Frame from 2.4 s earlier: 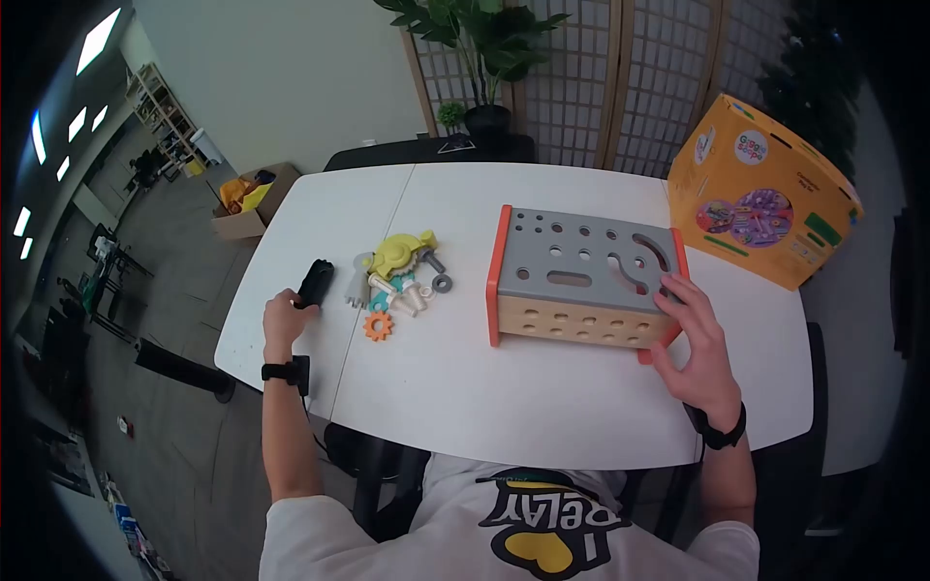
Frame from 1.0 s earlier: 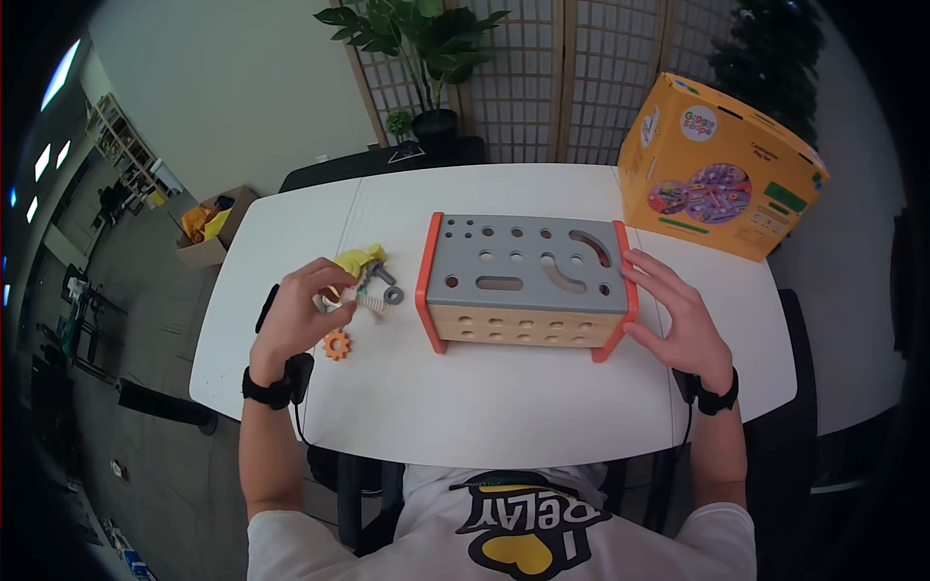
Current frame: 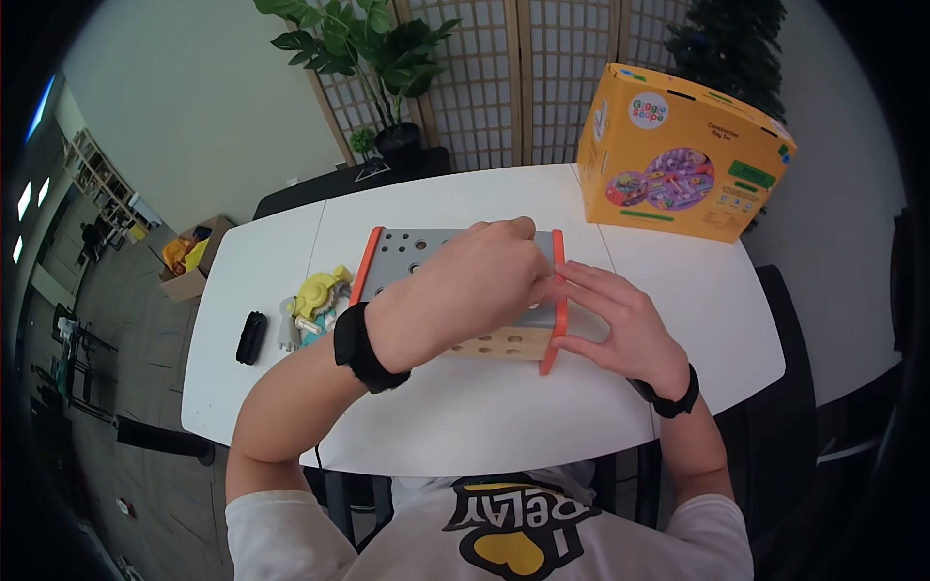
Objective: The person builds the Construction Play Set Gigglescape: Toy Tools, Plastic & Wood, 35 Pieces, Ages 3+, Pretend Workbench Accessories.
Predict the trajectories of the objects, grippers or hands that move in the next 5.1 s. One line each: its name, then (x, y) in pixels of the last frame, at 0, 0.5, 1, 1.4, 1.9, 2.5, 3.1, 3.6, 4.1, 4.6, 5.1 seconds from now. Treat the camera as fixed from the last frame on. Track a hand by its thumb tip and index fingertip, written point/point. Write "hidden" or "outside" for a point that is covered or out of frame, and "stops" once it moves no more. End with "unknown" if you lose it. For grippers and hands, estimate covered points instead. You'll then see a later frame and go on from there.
white toy screw: (448, 305) (538, 293) (538, 297) hidden hidden hidden hidden hidden hidden (542, 301) (538, 304)
left hand: (541, 291)/(536, 275) (522, 285)/(561, 290) (534, 296)/(550, 294) (525, 287)/(515, 284) (528, 284)/(520, 280) (530, 296)/(526, 285) (527, 297)/(519, 287) (525, 298)/(527, 285) (516, 298)/(523, 288) stops

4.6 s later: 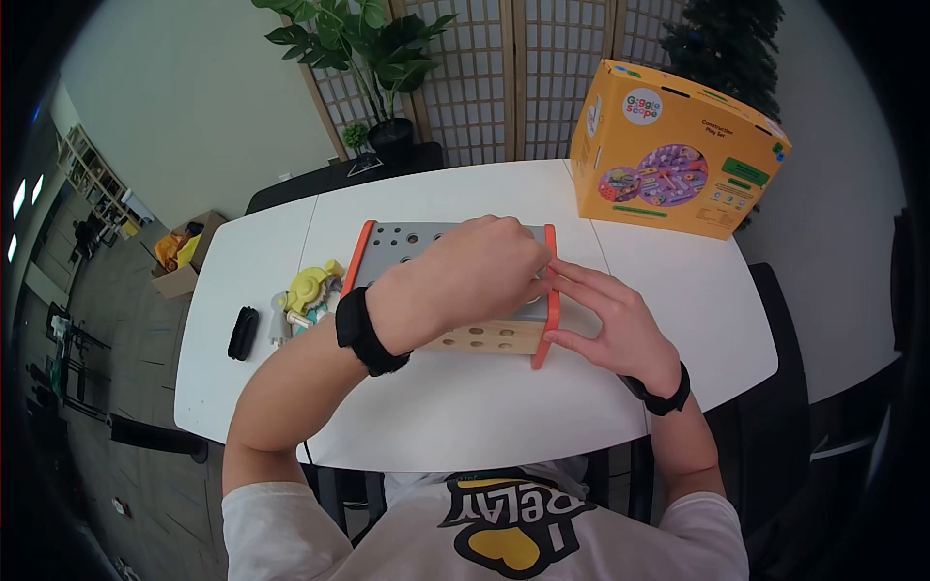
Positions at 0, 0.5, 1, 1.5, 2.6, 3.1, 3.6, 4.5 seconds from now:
white toy screw: (535, 295) (531, 297) (532, 296) (533, 294) (530, 303) hidden hidden (514, 311)
left hand: (518, 286)/(515, 281) (513, 290)/(513, 281) (518, 287)/(522, 279) (530, 284)/(535, 277) (513, 299)/(520, 301) (518, 295)/(511, 289) (521, 295)/(513, 286) (477, 309)/(484, 291)

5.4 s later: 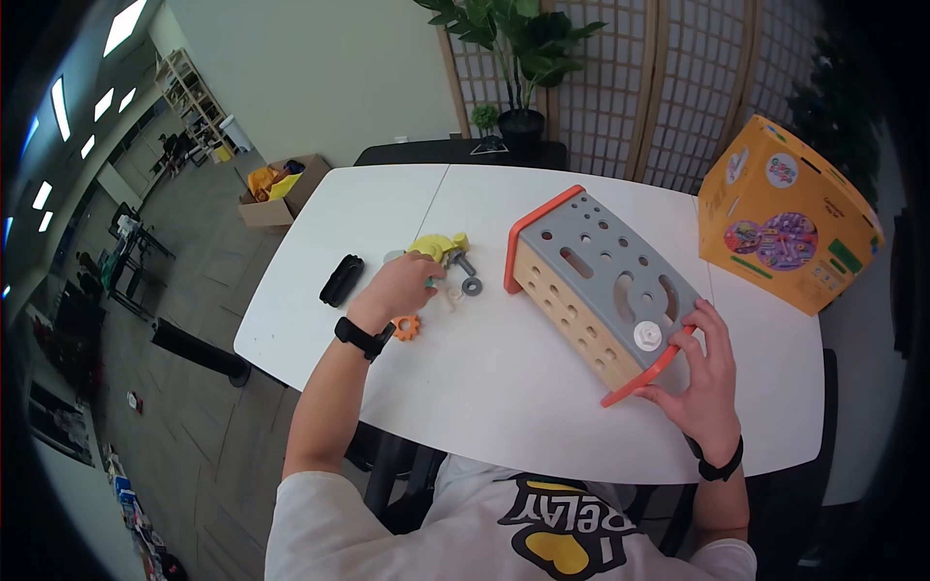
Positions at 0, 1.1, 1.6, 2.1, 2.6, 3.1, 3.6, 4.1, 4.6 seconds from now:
wooden toy toolbox with orange ends: (603, 290) (599, 291) (598, 292) (598, 290) (598, 292) (620, 303) (637, 302) (623, 316) (614, 302)
gray toy bolt: (464, 263) (464, 260) (539, 331) (583, 337) (587, 299) stops
left hand: (429, 291)/(440, 278) (454, 259)/(456, 254) (540, 343)/(539, 323) (592, 369)/(589, 322) (593, 364)/(610, 293) (524, 332)/(587, 327) (560, 330)/(606, 339) (542, 327)/(560, 282) (533, 331)/(536, 309)
right hand: (634, 394)/(674, 344) (641, 392)/(672, 344) (641, 391)/(674, 342) (628, 402)/(670, 342) (638, 394)/(673, 342) (700, 378)/(710, 325) (720, 333)/(722, 293) (728, 302)/(730, 247) (706, 260)/(697, 245)

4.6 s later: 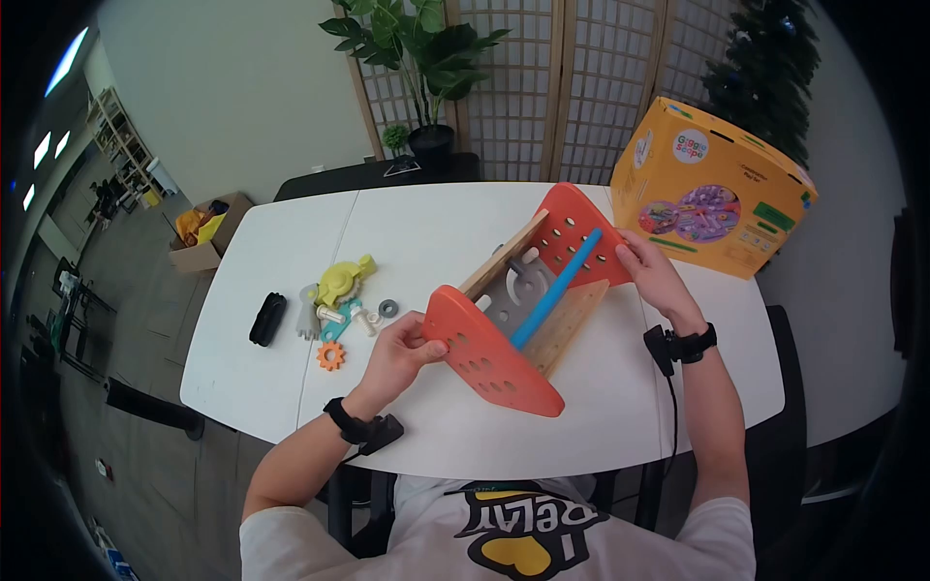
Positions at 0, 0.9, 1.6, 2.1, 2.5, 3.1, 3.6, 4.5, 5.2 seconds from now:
wooden toy toolbox with orange ends: (529, 302) (540, 319) stops
gray toy bolt: (517, 266) (517, 266) (517, 266) (517, 266) (499, 305) (498, 305) (503, 304) stops
gray toy nut: (388, 308) (391, 306) (492, 279) (568, 234) (543, 284) (517, 301) stops
left hand: (446, 343)/(448, 322) (391, 315)/(390, 298) (485, 283)/(493, 260) (473, 285)/(467, 279) (493, 307)/(480, 301) (493, 306)/(481, 306) (496, 304)/(483, 304) stops
right hand: (615, 247)/(606, 234) (574, 230)/(561, 213) (509, 296)/(496, 270) (577, 234)/(578, 226) (550, 275)/(553, 274) (523, 300)/(528, 297) (523, 310)/(524, 300) (517, 293)/(524, 315) (510, 291)/(523, 315)

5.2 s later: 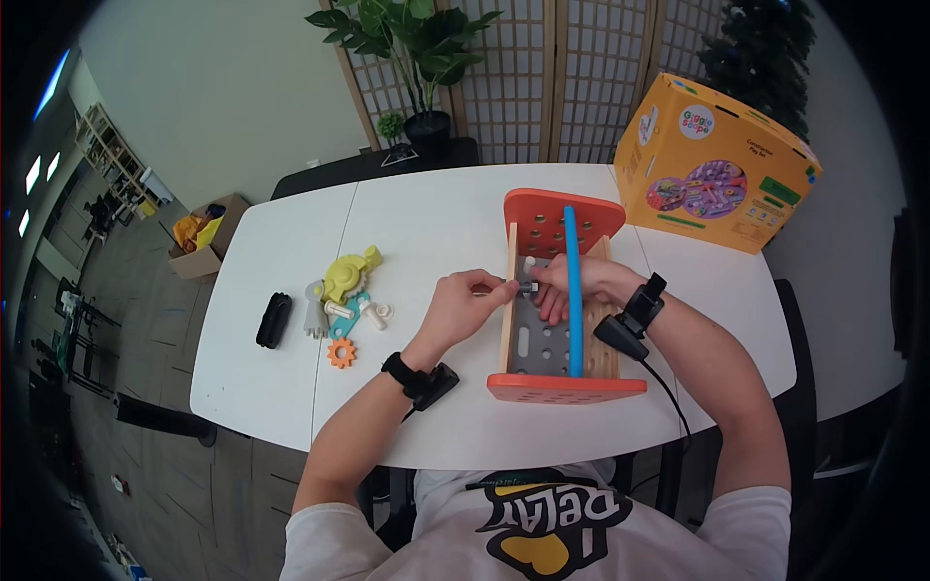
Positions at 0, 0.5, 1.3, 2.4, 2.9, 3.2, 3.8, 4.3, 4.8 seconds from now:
right hand: (523, 275)/(536, 299) (524, 274)/(535, 293) (523, 260)/(533, 285) (520, 274)/(529, 292) (517, 281)/(530, 282) (520, 269)/(529, 301) (518, 269)/(528, 288) (518, 257)/(529, 281) (525, 260)/(530, 295)

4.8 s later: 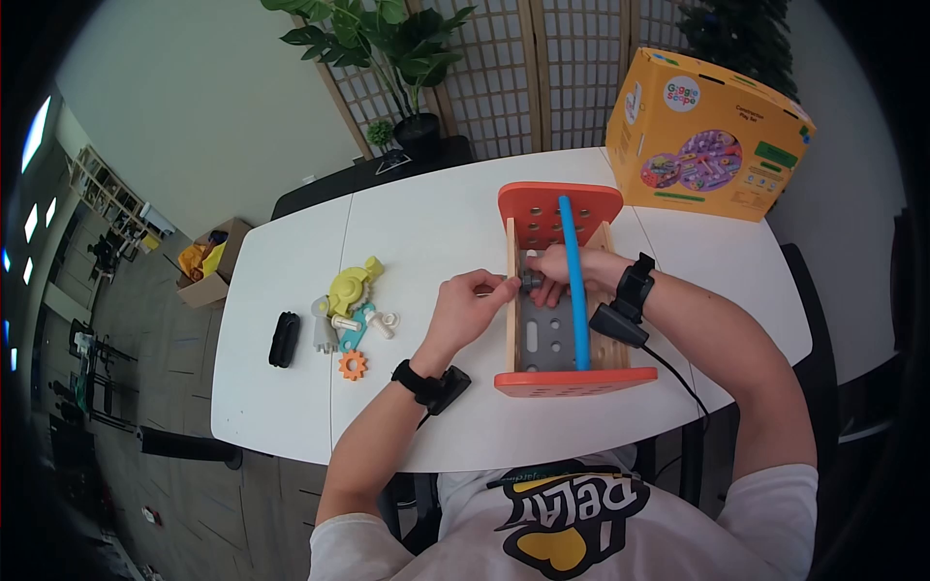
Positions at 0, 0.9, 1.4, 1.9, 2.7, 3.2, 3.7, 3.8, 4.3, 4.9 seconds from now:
wooden toy toolbox with orange ends: (565, 296) (565, 296) (565, 296) (565, 296) (565, 296) (565, 296) (565, 296) (565, 296) (567, 295) (532, 269)
left hand: (515, 283)/(506, 290) (514, 283)/(505, 291) (514, 282)/(504, 290) (516, 282)/(505, 290) (517, 282)/(504, 290) (516, 281)/(505, 292) (516, 281)/(505, 292) (516, 281)/(505, 292) (515, 397)/(508, 369) (424, 285)/(421, 288)
right hand: (523, 254)/(533, 289) (524, 254)/(530, 277) (526, 272)/(529, 296) (526, 270)/(529, 285) (524, 268)/(528, 295) (524, 263)/(528, 289) (526, 267)/(531, 295) (535, 270)/(541, 289) (585, 233)/(583, 235) (618, 162)/(604, 195)

